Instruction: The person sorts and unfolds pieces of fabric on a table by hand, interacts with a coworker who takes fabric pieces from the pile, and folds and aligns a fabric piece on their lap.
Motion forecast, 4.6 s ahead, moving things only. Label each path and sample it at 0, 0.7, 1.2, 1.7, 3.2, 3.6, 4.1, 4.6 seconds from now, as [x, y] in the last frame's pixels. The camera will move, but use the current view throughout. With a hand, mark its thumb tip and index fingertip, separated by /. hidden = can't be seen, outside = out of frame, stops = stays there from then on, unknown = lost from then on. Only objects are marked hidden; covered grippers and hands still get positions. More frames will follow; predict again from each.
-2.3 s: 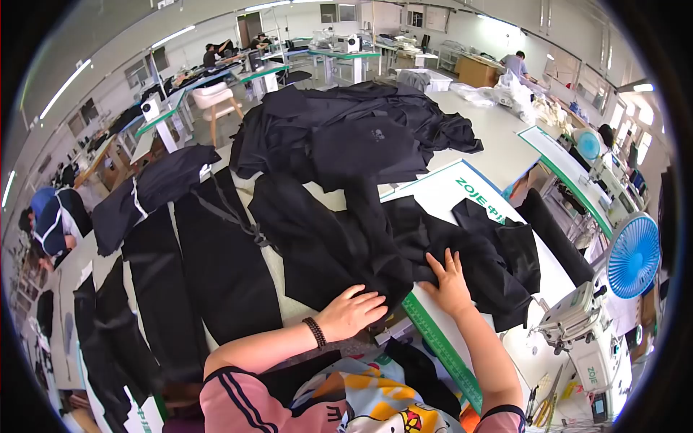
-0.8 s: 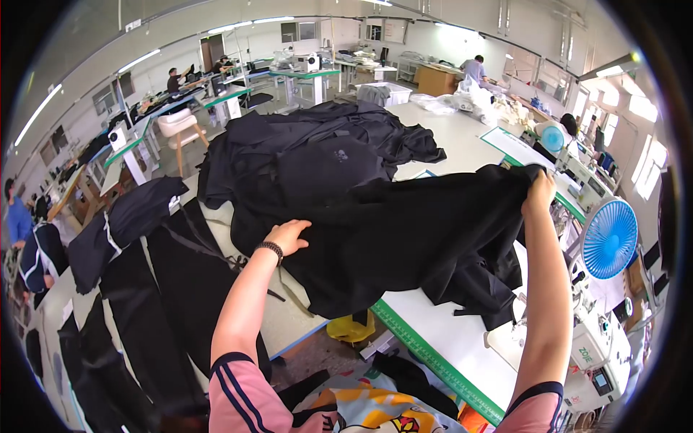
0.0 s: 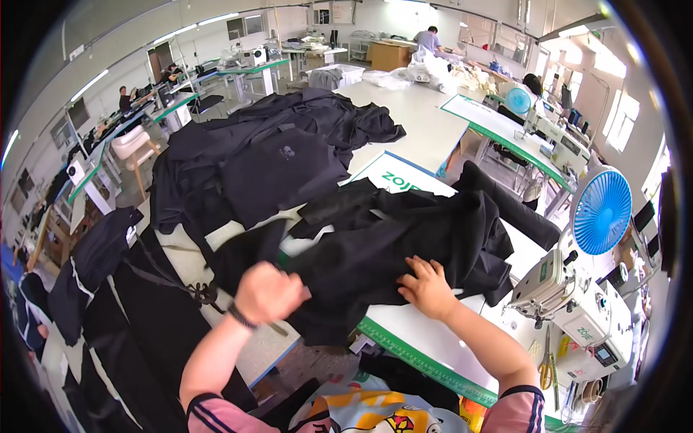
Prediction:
black partly sewn garment: [384, 249] [378, 243] [381, 249] [464, 252] [448, 240] [420, 245] [399, 227] [407, 226]
left hand: [303, 291]/[292, 289] [339, 348]/[337, 344] [337, 354]/[349, 333] [385, 331]/[412, 319] [444, 269]/[443, 269] [417, 201]/[414, 202] [422, 314]/[420, 286] [428, 315]/[424, 288]
right hand: [403, 291]/[402, 280] [339, 218]/[335, 213] [342, 187]/[344, 182] unknown

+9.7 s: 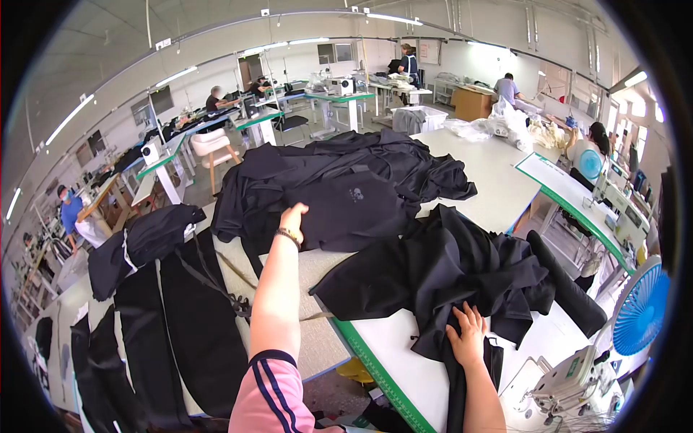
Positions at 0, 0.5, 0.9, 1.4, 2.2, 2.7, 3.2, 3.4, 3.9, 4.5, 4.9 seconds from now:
dark fabric panel with logo: [346, 212] [326, 160] [324, 144] [309, 148] [304, 151] [296, 154] [287, 157] [232, 151] [117, 215] [154, 199] [160, 191]
left hand: [306, 206]/[306, 206] [314, 84]/[312, 82] [295, 51]/[294, 53] [277, 48]/[280, 52] [273, 58]/[275, 61] unknown

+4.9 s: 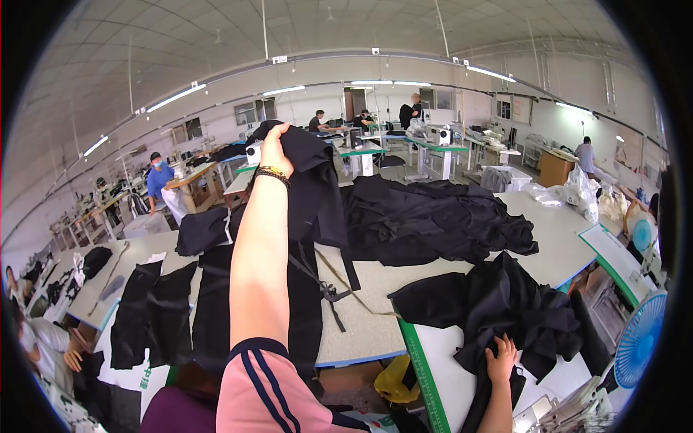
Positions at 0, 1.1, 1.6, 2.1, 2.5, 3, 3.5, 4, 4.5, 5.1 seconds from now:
dark fabric panel with logo: [312, 182] [323, 187] [328, 188] [332, 189] [340, 199] [396, 203] [423, 245] stops
left hand: [286, 123]/[288, 127] [301, 131]/[308, 133] [306, 133]/[313, 134] [313, 136]/[317, 137] [321, 144]/[327, 146] [378, 145]/[385, 147] [384, 238]/[380, 240] unknown

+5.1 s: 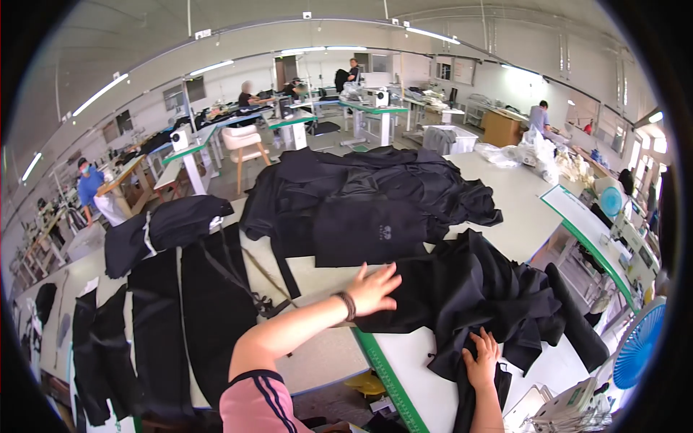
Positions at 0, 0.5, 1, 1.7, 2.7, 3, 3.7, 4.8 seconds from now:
dark fabric panel with logo: [368, 232] [368, 232] [368, 232] [368, 232] [368, 232] [369, 230] [370, 208] [355, 199]
left hand: [392, 306]/[396, 277] [331, 383]/[337, 349] [332, 383]/[335, 349] [333, 383]/[335, 349] [336, 331]/[336, 318] [323, 229]/[308, 225] [373, 166]/[371, 164] [362, 128]/[358, 131]

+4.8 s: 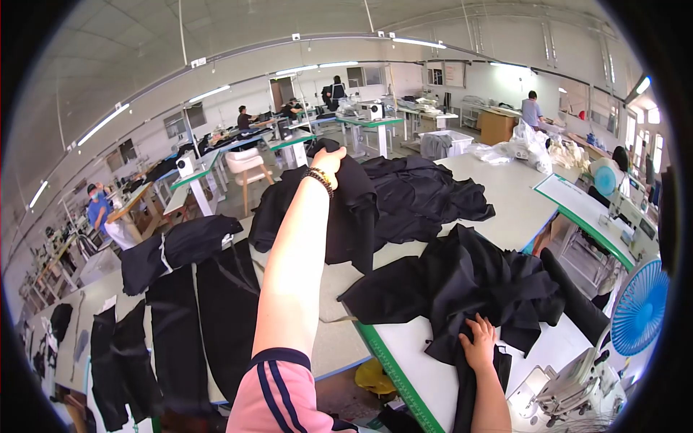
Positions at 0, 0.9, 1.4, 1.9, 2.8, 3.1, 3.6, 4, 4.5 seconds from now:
dark fabric panel with logo: [346, 206] [359, 236] stops
left hand: [345, 144]/[343, 147] [319, 226]/[304, 230] [368, 239]/[359, 219] [366, 271]/[351, 241] [347, 308]/[334, 288] [345, 307]/[334, 292] unknown

